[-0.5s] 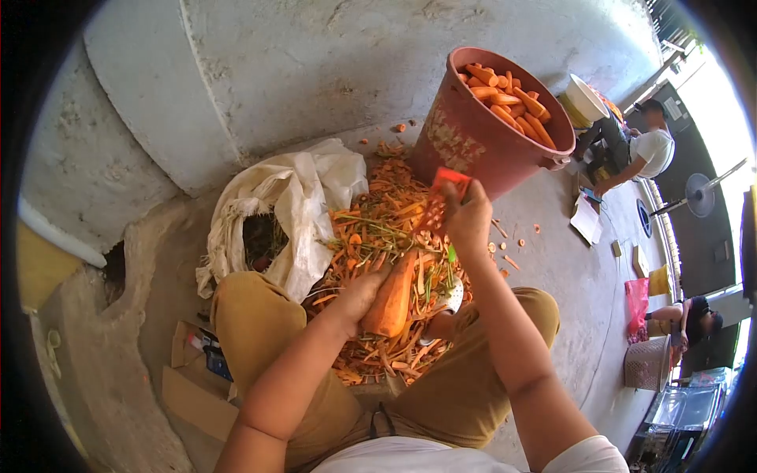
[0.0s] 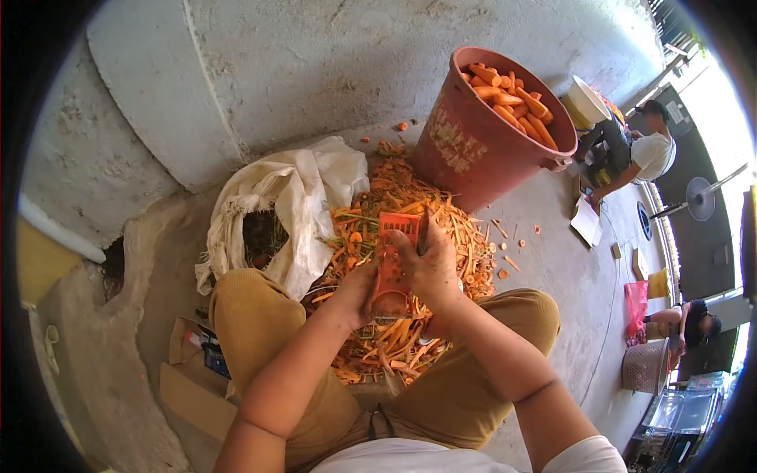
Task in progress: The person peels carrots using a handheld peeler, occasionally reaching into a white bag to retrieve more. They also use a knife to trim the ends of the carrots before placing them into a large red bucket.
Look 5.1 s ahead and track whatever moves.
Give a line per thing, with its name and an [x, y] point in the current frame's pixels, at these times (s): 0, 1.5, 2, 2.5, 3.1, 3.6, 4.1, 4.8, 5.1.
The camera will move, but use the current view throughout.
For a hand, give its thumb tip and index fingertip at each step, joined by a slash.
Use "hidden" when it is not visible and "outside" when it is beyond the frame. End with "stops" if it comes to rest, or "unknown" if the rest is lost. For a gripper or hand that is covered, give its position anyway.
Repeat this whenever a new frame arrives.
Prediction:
large carrot: [389, 303] [386, 283] [393, 301] [385, 285] [392, 301] [386, 287] [398, 300] [390, 297] [393, 295]
red plastic grater-peeler: [394, 260] [448, 210] [399, 260] [431, 227] [402, 257] [427, 230] [452, 205] [398, 253] [458, 203]
dark-bladed knife: [422, 233] [487, 190] [431, 229] [474, 202] [437, 227] [472, 207] [452, 218] [426, 232] [491, 185]
left hand: [380, 251]/[401, 258] [378, 246]/[402, 256] [380, 254]/[404, 260] [377, 255]/[399, 260] [384, 253]/[408, 260] [382, 254]/[406, 261] [398, 275]/[415, 286] [387, 262]/[406, 266] [387, 259]/[408, 267]
right hand: [395, 232]/[406, 238] [458, 185]/[454, 189] [407, 228]/[413, 230] [440, 201]/[438, 200] [408, 227]/[419, 232] [437, 202]/[434, 209] [465, 183]/[472, 186] [403, 228]/[418, 232] [469, 176]/[471, 184]

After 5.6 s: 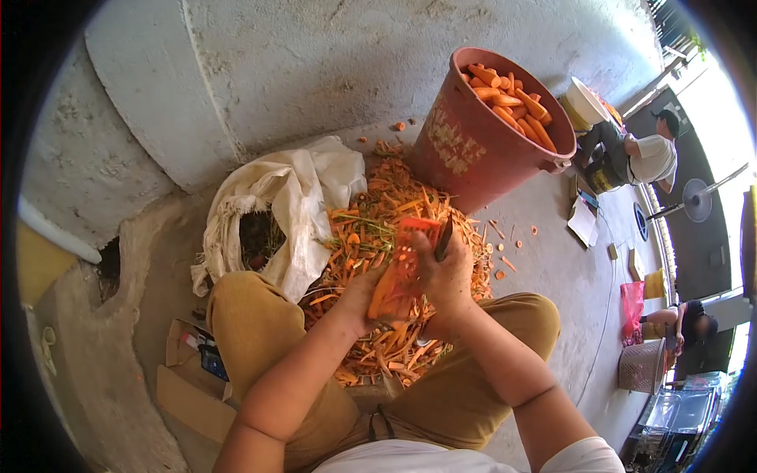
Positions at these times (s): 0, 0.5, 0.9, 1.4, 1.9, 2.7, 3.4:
large carrot: [383, 296] [382, 288] [381, 286] [384, 283] [406, 301] [367, 249] [377, 252]
red plastic grater-peeler: [408, 263] [460, 214] [430, 258] [420, 293] [351, 287] [402, 284] [400, 294]
dark-bladed knife: [445, 238] [497, 198] hidden hidden hidden hidden hidden
left hand: [383, 263]/[406, 269] [399, 269]/[397, 265] [400, 273]/[396, 267] [399, 296]/[391, 274] [419, 316]/[427, 291] [373, 272]/[361, 244] [379, 272]/[366, 244]
right hand: [418, 236]/[420, 233] [472, 191]/[476, 193] [426, 238]/[431, 233] [408, 275]/[404, 265] [371, 298]/[357, 300] [400, 256]/[408, 256] [396, 267]/[392, 266]

